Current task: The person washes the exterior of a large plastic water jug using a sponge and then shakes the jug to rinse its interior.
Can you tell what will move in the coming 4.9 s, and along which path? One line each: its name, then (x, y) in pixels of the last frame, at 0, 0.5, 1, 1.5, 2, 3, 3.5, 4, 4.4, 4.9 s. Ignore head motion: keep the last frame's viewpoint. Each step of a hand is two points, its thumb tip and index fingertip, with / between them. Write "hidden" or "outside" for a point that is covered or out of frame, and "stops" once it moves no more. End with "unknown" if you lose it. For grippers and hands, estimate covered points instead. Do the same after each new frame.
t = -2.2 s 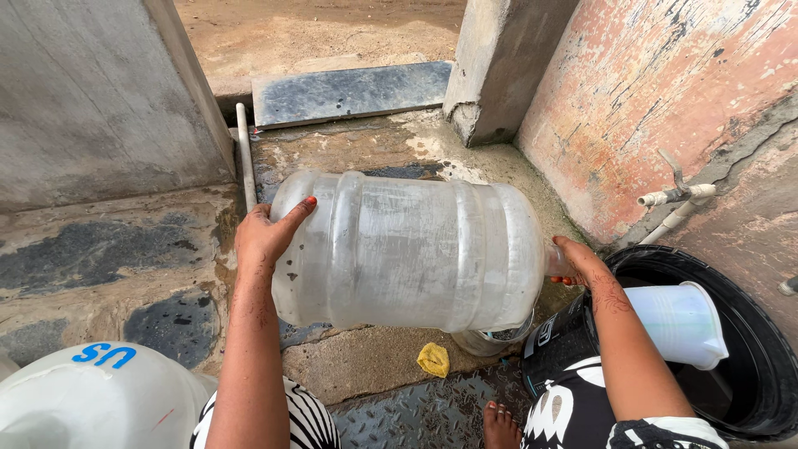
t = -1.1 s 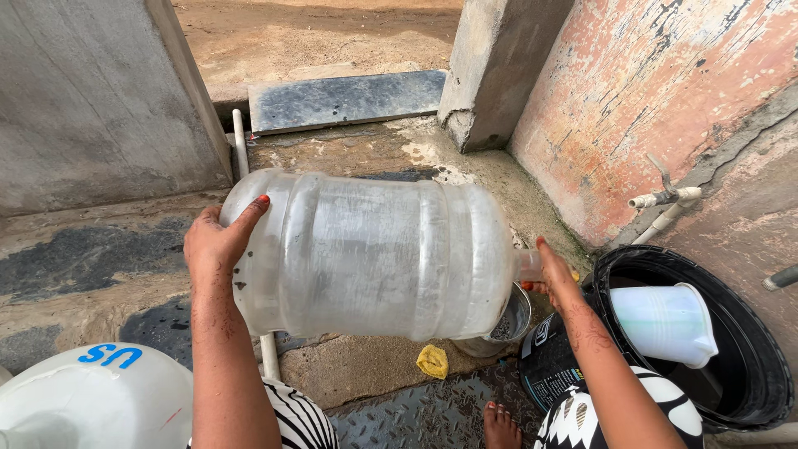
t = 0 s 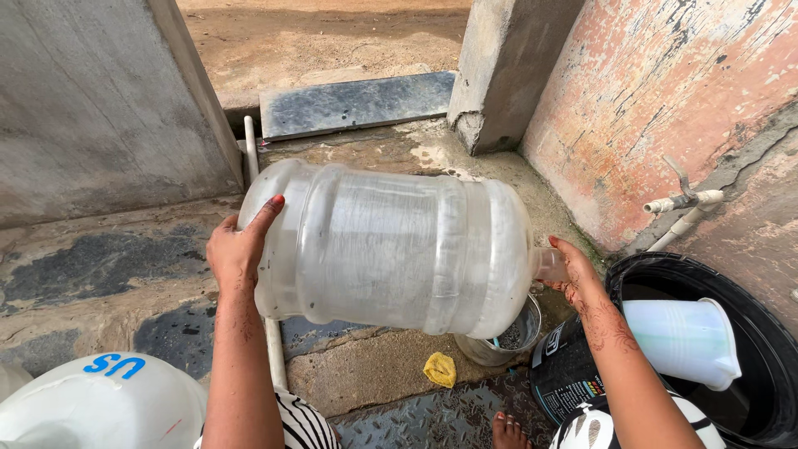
large clear plastic water jug: (389, 251) (403, 260) (418, 270) (411, 252) (413, 272) (414, 240) (433, 210) (426, 268) stops
left hand: (279, 201)/(246, 216) (298, 210)/(257, 226) (328, 222)/(278, 229) (320, 218)/(277, 220) (326, 228)/(277, 232) (317, 206)/(277, 217) (295, 190)/(274, 197) (329, 221)/(286, 233) (331, 221)/(285, 226) (337, 223)/(289, 229)
right hand: (558, 240)/(547, 241) (564, 240)/(558, 268) (570, 253)/(565, 270) (569, 245)/(559, 262) (561, 258)/(559, 268) (569, 237)/(571, 247) (607, 212)/(596, 216) (584, 246)/(574, 263) (582, 248)/(572, 259) (578, 248)/(571, 263)

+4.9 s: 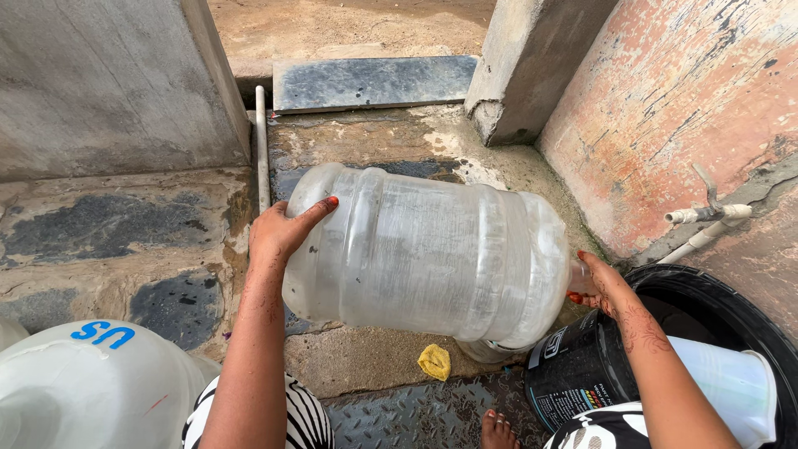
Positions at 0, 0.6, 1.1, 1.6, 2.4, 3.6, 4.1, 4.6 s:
large clear plastic water jug: (424, 256) (425, 254) (412, 239) (404, 257) (412, 264) (413, 251) (407, 245) (421, 250)
left hand: (334, 207)/(284, 208) (336, 205)/(284, 206) (314, 201)/(271, 193) (300, 188)/(272, 205) (314, 205)/(274, 215) (300, 182)/(282, 206) (304, 184)/(278, 203) (317, 189)/(278, 200)
right hand: (582, 253)/(574, 267) (580, 253)/(570, 263) (578, 244)/(567, 252) (567, 262)/(555, 263) (578, 257)/(568, 258) (561, 259)/(548, 272) (568, 252)/(556, 265) (579, 252)/(571, 254)

